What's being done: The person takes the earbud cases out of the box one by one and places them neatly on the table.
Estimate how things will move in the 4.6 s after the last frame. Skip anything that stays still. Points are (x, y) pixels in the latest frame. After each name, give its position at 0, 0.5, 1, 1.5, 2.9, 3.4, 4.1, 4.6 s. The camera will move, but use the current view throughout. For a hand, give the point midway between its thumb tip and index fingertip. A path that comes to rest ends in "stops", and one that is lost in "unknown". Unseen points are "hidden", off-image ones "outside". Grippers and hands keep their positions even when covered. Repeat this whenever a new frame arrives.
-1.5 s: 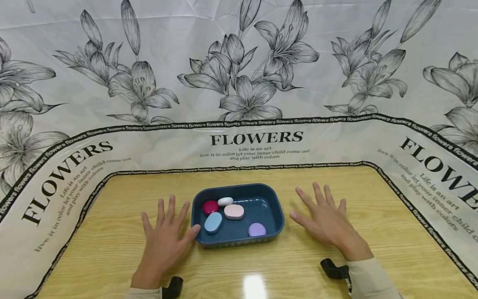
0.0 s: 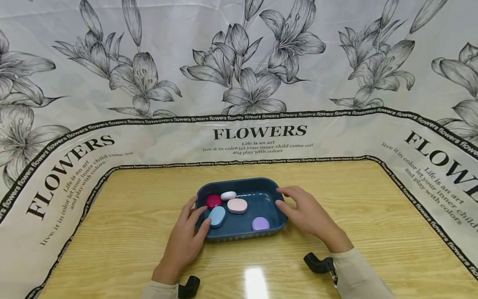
right hand: (283, 195) (272, 188) (265, 200) (267, 208) (265, 218) stops

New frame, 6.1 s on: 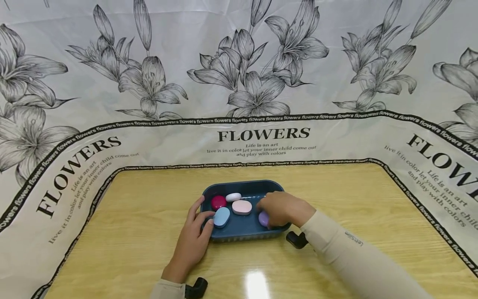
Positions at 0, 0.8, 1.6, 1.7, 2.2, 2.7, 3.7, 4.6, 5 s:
purple earbud case: (264, 219) (262, 219) (263, 217) (262, 216) (259, 208) (258, 203) (281, 191) (308, 181) (315, 180)
right hand: (271, 219) (271, 220) (269, 219) (268, 218) (262, 209) (261, 202) (284, 190) (310, 181) (318, 180)

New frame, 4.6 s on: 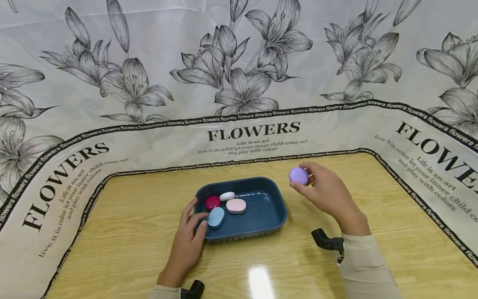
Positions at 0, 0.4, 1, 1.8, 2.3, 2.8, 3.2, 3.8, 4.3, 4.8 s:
purple earbud case: (299, 176) (307, 175) (316, 175) (328, 177) (329, 180) (327, 185) (328, 188) stops
right hand: (301, 176) (308, 174) (318, 173) (330, 176) (331, 180) (330, 184) stops

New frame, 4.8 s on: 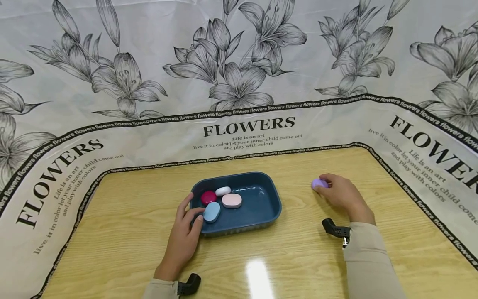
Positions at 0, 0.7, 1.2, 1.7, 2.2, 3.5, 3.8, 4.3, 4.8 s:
right hand: (324, 180) (327, 170) (317, 167) (302, 171) (289, 173) (279, 177) (278, 179) (276, 181) (274, 180)

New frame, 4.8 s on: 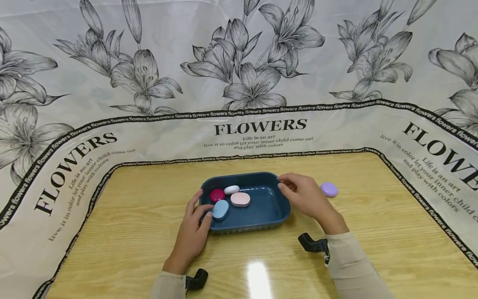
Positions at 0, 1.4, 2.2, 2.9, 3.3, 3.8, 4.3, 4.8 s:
right hand: (284, 181) (264, 185) (249, 189) (241, 193) (240, 197) (242, 198) stops

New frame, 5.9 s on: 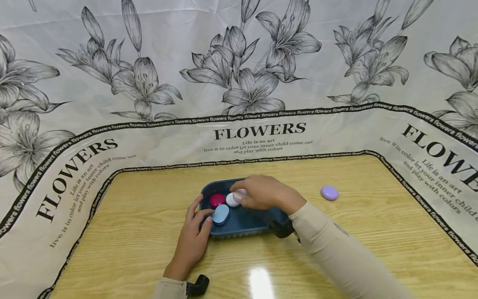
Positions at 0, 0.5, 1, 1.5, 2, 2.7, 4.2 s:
light pink earbud case: (240, 196) (246, 195) (249, 194) (255, 190) (262, 185) (276, 181) (307, 189)
right hand: (242, 195) (250, 193) (249, 193) (255, 188) (263, 183) (278, 176) (312, 185)

